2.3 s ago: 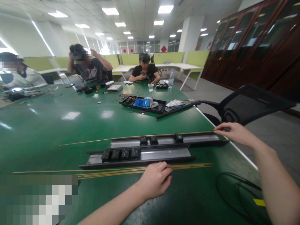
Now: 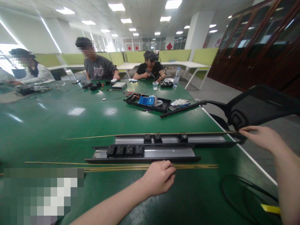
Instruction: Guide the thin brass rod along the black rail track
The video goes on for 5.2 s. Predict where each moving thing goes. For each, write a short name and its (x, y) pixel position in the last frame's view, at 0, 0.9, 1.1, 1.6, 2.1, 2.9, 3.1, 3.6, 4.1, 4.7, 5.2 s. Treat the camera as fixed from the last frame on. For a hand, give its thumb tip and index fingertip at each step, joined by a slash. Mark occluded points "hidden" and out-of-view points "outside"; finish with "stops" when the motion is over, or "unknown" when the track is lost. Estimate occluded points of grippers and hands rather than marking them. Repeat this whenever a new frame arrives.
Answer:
right hand: (239, 130)/(242, 132) (244, 130)/(249, 132) (246, 131)/(250, 132) (249, 132)/(252, 133) (251, 132)/(253, 133) (254, 132)/(259, 133) stops

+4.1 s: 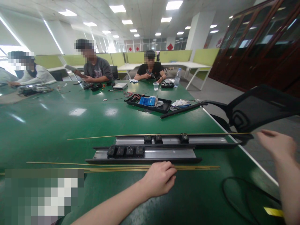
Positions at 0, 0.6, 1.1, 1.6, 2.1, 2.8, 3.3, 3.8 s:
right hand: (256, 132)/(259, 134) (256, 133)/(258, 134) (256, 133)/(259, 133) (256, 133)/(258, 134) (250, 127)/(253, 126) (189, 134)/(188, 134) stops

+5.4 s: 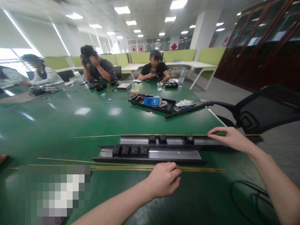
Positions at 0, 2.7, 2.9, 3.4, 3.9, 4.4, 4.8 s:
right hand: (208, 136)/(209, 137) (235, 136)/(237, 135) (236, 137)/(237, 136) (239, 137)/(239, 136) (241, 137)/(241, 137) stops

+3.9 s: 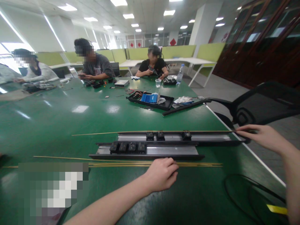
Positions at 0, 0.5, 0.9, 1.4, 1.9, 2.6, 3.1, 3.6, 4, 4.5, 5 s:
right hand: (237, 132)/(238, 132) (237, 133)/(238, 132) (238, 132)/(239, 132) (241, 131)/(243, 131) (245, 130)/(248, 130) (247, 129)/(251, 130) (251, 131)/(254, 130) (255, 131)/(257, 129) (264, 131)/(265, 129) stops

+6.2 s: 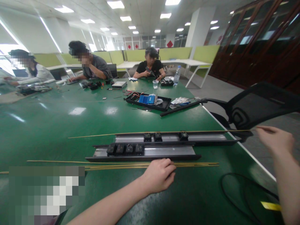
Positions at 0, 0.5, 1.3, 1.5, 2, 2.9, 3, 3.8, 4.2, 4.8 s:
right hand: (257, 130)/(257, 130) (257, 129)/(256, 129) (216, 122)/(214, 121) (195, 128)/(194, 128) (189, 132)/(187, 132) (189, 132)/(187, 132) (189, 132)/(187, 132) (189, 132)/(187, 132) (190, 132)/(189, 132) (192, 132)/(192, 133)

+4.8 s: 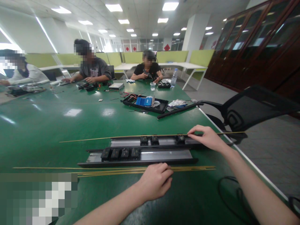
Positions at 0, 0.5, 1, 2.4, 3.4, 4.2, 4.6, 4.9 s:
right hand: (189, 135)/(189, 136) (192, 135)/(192, 135) (196, 134)/(196, 135) (217, 133)/(218, 134) (227, 132)/(228, 133) (231, 131)/(234, 133) (233, 131)/(236, 132) (234, 131)/(236, 132)

